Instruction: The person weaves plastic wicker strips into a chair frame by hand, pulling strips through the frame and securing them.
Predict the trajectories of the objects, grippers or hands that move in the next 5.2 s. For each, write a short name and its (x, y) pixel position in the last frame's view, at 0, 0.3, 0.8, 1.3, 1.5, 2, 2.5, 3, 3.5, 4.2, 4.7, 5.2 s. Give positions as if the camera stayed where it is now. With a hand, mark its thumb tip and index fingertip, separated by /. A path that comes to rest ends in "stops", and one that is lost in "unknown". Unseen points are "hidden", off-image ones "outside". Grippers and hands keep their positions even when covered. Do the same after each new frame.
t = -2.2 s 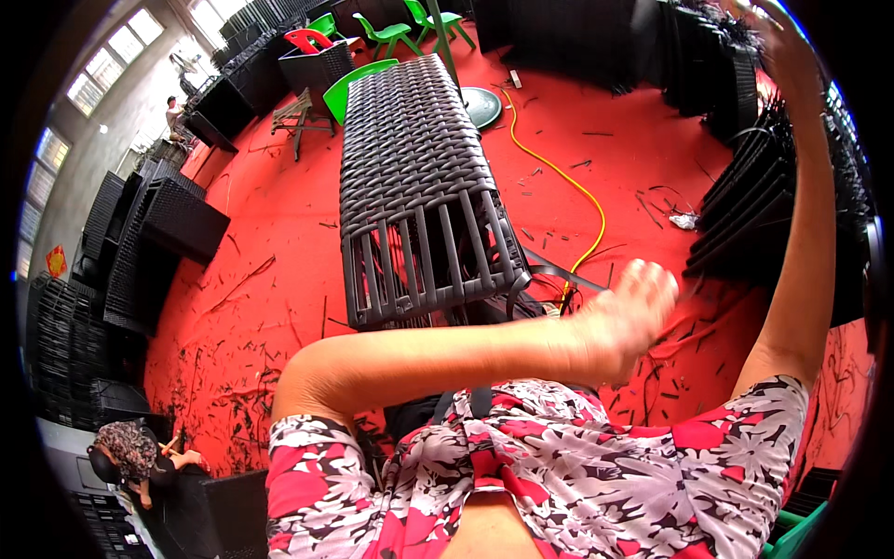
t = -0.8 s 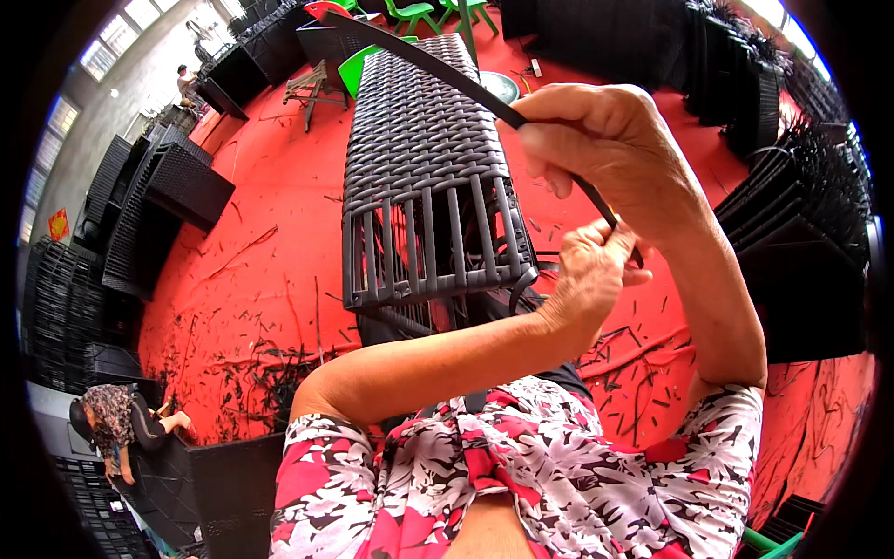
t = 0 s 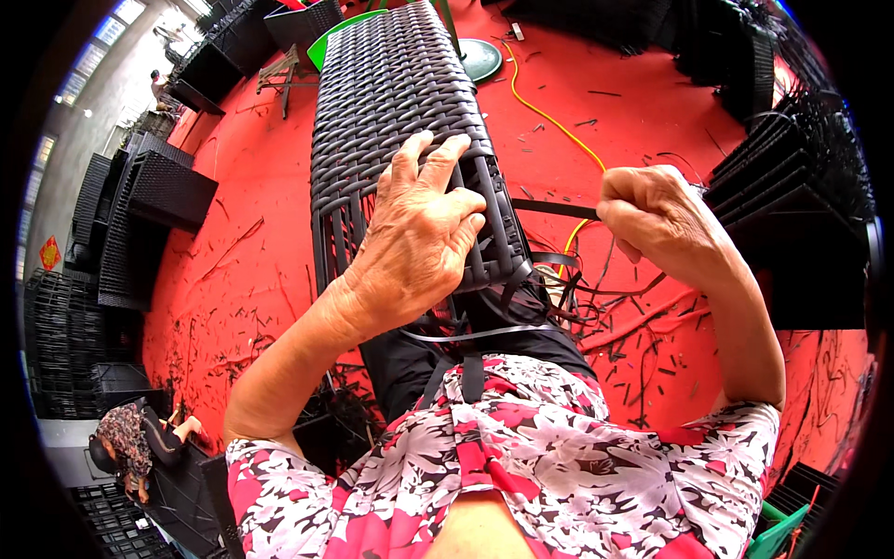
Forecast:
black plastic wicker strip: (556, 208) (547, 218) (542, 220) (539, 214) (539, 205) (524, 205) (488, 183) (427, 175) (428, 188) (368, 195) (386, 212) (368, 209)
left hand: (478, 222)/(471, 209) (479, 221)/(474, 213) (475, 224)/(477, 209) (482, 222)/(480, 213) (486, 219)/(483, 208) (476, 193)/(476, 187) (444, 230)/(438, 217) (420, 187)/(418, 182) (400, 233)/(404, 217) (353, 214)/(347, 199) (364, 238)/(366, 220) (374, 223)/(372, 213)
right hand: (611, 209)/(625, 222) (604, 221)/(622, 232) (597, 220)/(623, 223) (591, 209)/(626, 216) (588, 207)/(624, 215) (545, 184)/(555, 180) (504, 186)/(500, 183) (448, 185)/(437, 173) (454, 190)/(462, 186) (387, 185)/(394, 195) (407, 190)/(413, 189) (373, 190)/(381, 185)

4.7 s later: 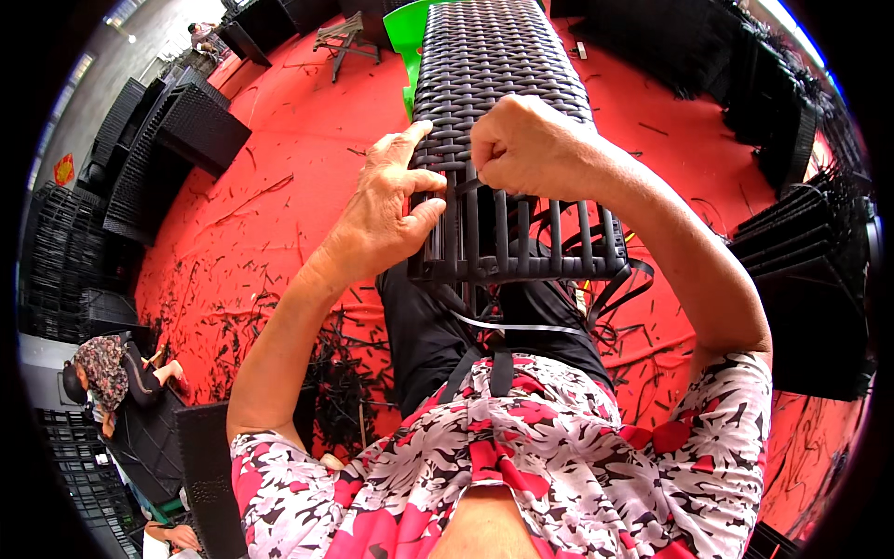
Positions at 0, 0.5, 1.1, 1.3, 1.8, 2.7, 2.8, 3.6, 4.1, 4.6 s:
black plastic wicker strip: (468, 184) (450, 177) (454, 134) (457, 151) (476, 187) (480, 191) (478, 191) (537, 188) (526, 200) (509, 197)
left hand: (434, 206)/(439, 189) (449, 193)/(449, 183) (428, 196)/(439, 201) (451, 199)/(456, 207) (464, 210)/(460, 222) (463, 210)/(460, 201) (463, 209)/(460, 202) (414, 225)/(401, 207) (401, 209)/(404, 212) (330, 211)/(327, 221)
right hand: (496, 169)/(499, 170) (464, 159)/(469, 158) (471, 140)/(465, 133) (473, 146)/(468, 143) (476, 175)/(472, 166) (477, 196)/(466, 182) (479, 196)/(467, 182) (648, 182)/(646, 169) (645, 208)/(627, 212) (673, 188)/(676, 178)

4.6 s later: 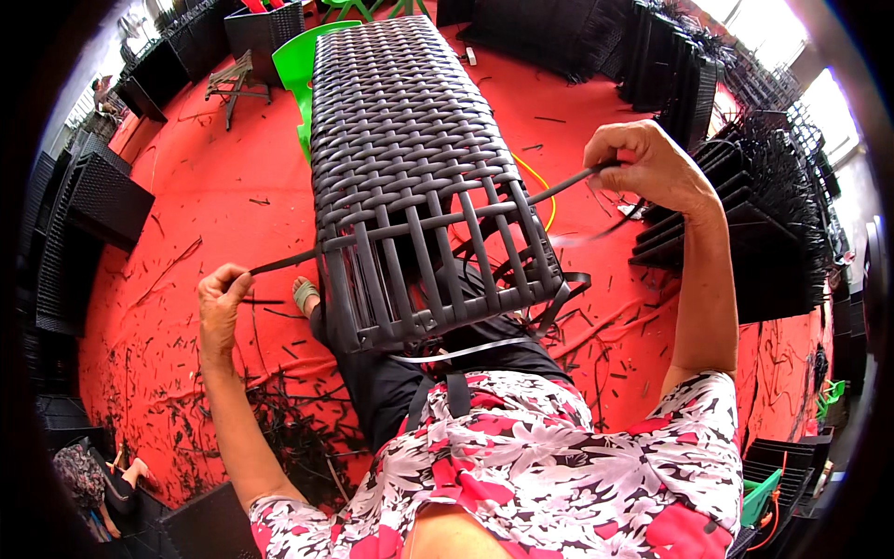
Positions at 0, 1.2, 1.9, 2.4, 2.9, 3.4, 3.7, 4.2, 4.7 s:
black plastic wicker strip: (430, 224) (444, 212) (418, 201) (432, 189) (432, 189) (432, 189) hidden hidden hidden
black plastic wicker strip: hidden hidden hidden hidden hidden (505, 184) (573, 179) (594, 155) (667, 182)
left hand: (249, 272)/(249, 283) (350, 263)/(340, 249) (331, 243)/(329, 232) (293, 261)/(287, 235) (396, 250)/(395, 223) (399, 249)/(398, 224) (473, 187)/(479, 141) (602, 182)/(593, 146) (637, 187)/(638, 185)
right hand: (596, 182)/(597, 171) (539, 167)/(541, 148) (475, 180)/(489, 177) (532, 177)/(519, 162) (484, 212)/(461, 194) (503, 196)/(490, 201) (607, 178)/(608, 149) (602, 149)/(611, 122) (698, 179)/(708, 174)

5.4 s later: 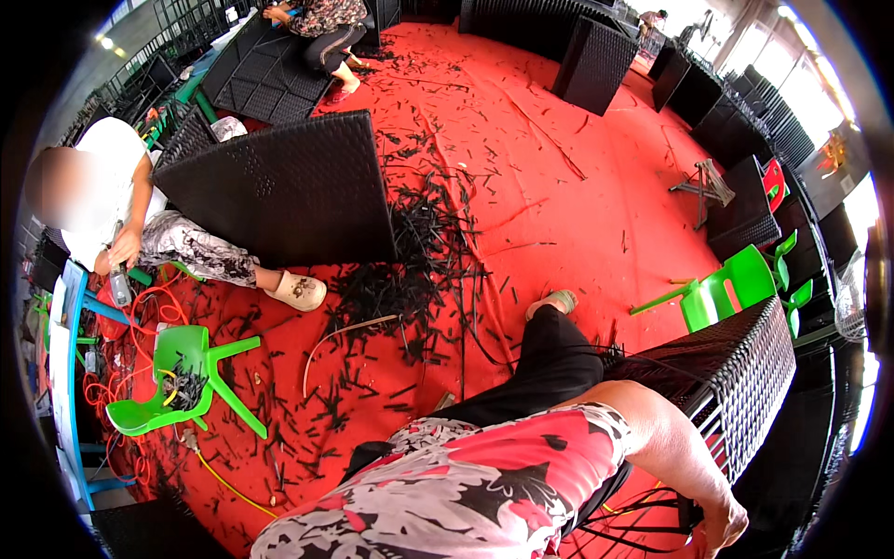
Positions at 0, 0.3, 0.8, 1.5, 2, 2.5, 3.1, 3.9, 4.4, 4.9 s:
black plastic wicker strip: hidden hidden hidden (644, 263) (637, 286) (629, 296) (748, 314) (725, 316) (716, 325) (747, 386)
left hand: (700, 546)/(704, 541) (714, 555)/(715, 551) (681, 549)/(689, 544) (722, 364)/(732, 348) (731, 372)/(740, 352) (734, 327)/(742, 344) (716, 236)/(733, 261) (701, 248)/(714, 265) (739, 343)/(746, 365) (753, 424)/(742, 448)
right hand: (692, 455)/(697, 443) (697, 452)/(703, 437) (790, 401)/(800, 380) (735, 331)/(737, 300) (717, 362)/(705, 310) (748, 346)/(751, 304) (773, 430)/(759, 436) (775, 456)/(768, 454) (768, 440)/(768, 431) (760, 430)/(768, 420)

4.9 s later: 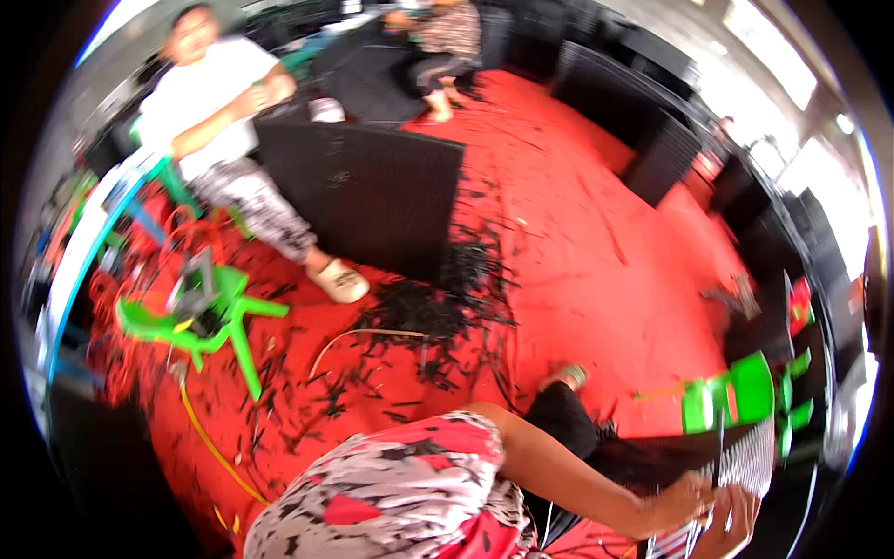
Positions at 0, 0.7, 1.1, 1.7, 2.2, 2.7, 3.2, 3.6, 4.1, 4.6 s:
black plastic wicker strip: (719, 454) (722, 485) (757, 531) outside outside (666, 550) (669, 555) (700, 532) (661, 531) hidden
left hand: (719, 492)/(705, 513) (694, 538)/(708, 522) (673, 493)/(682, 492) (668, 527)/(678, 527) (658, 532)/(665, 532) (651, 540)/(656, 531) (663, 538)/(669, 536) (683, 525)/(688, 518) (650, 514)/(660, 501) (659, 546)/(662, 536)
right hand: (724, 493)/(733, 486) (708, 499)/(720, 488) (747, 548)/(761, 534) outside outside outside outside/(687, 558) (685, 552)/(691, 544) (658, 551)/(657, 555) outside/(679, 557)

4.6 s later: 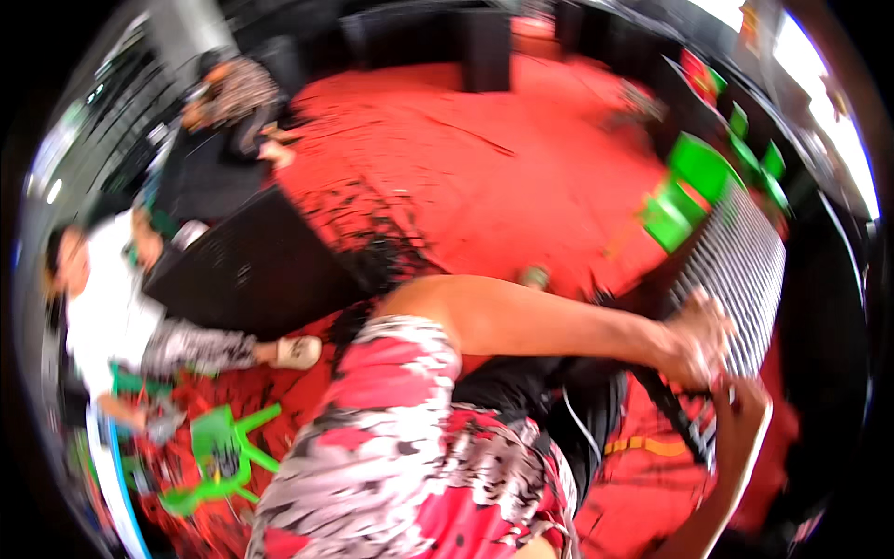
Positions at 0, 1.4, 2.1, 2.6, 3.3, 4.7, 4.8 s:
black plastic wicker strip: hidden (667, 359) (685, 278) (649, 316) (629, 315) (640, 327) (638, 327)
left hand: (701, 379)/(698, 367) (644, 349)/(652, 333) (681, 283)/(687, 257) (631, 321)/(616, 309) (619, 286)/(614, 292) (398, 184)/(388, 191) (388, 186)/(379, 193)
right hand: (724, 387)/(727, 382) (698, 372)/(702, 380) (691, 313)/(680, 310) (676, 345)/(673, 323) (652, 336)/(664, 322) (758, 407)/(762, 400) (759, 406)/(763, 399)

